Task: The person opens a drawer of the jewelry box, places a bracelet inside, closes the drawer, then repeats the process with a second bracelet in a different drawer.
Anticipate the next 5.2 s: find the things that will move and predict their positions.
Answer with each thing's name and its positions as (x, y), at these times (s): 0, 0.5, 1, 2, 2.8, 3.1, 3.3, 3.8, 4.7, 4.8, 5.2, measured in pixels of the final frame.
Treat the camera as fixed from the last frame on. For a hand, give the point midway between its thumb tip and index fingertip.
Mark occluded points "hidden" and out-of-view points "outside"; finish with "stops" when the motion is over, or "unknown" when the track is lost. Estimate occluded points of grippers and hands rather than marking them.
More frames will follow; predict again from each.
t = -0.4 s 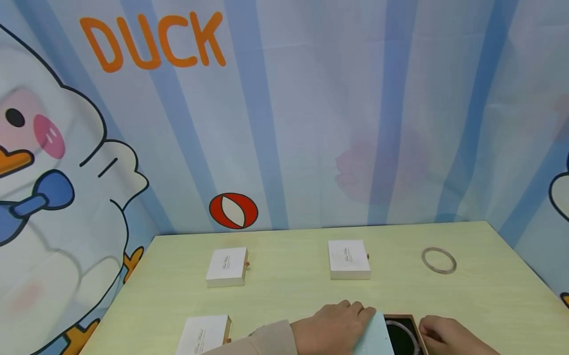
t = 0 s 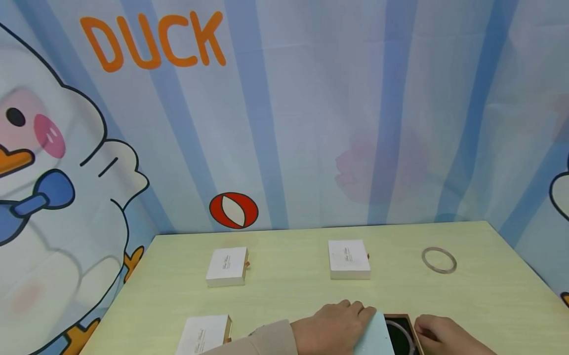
light blue jewelry box with sliding drawer: (383, 335) (380, 336) (379, 335) (376, 335) (375, 336) (374, 337) (374, 336) (373, 336) (366, 333) stops
left hand: (366, 324) (367, 324) (366, 324) (365, 323) (366, 323) (365, 323) (365, 323) (365, 323) (368, 315) (369, 312) (366, 301)
right hand: (405, 326) (401, 326) (398, 326) (388, 326) (383, 326) stops

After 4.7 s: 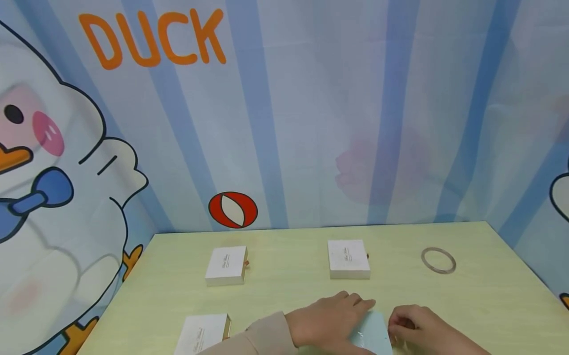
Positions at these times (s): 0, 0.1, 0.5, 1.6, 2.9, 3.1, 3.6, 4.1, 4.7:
left hand: (367, 315) (368, 311) (365, 301) (354, 267) (347, 248) (347, 247) (349, 247) stops
right hand: (380, 318) (381, 313) (385, 297) (380, 268) (362, 252) stops

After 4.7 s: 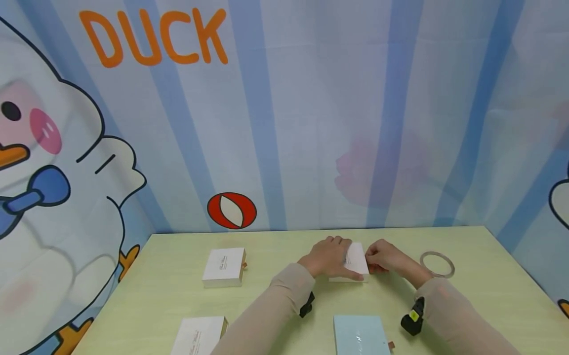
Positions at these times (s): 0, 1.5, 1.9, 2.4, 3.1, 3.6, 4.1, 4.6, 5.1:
right hand: (359, 256) (363, 256) (362, 255) (365, 255) (369, 256) (373, 256) (375, 255) stops

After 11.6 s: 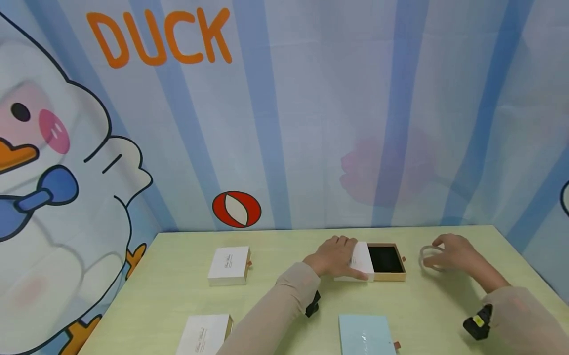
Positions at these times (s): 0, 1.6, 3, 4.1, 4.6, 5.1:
pale bangle bracelet: (435, 258) (401, 253) (385, 257) stops
right hand: (418, 247) (385, 246) (368, 252) stops

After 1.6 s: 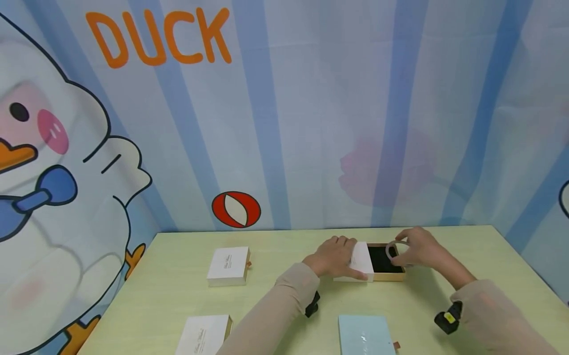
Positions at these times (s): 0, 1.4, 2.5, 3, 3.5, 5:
pale bangle bracelet: (401, 253) (384, 258) (382, 259) stops
right hand: (384, 246) (368, 252) (365, 253) (365, 254) (367, 254) (392, 252)

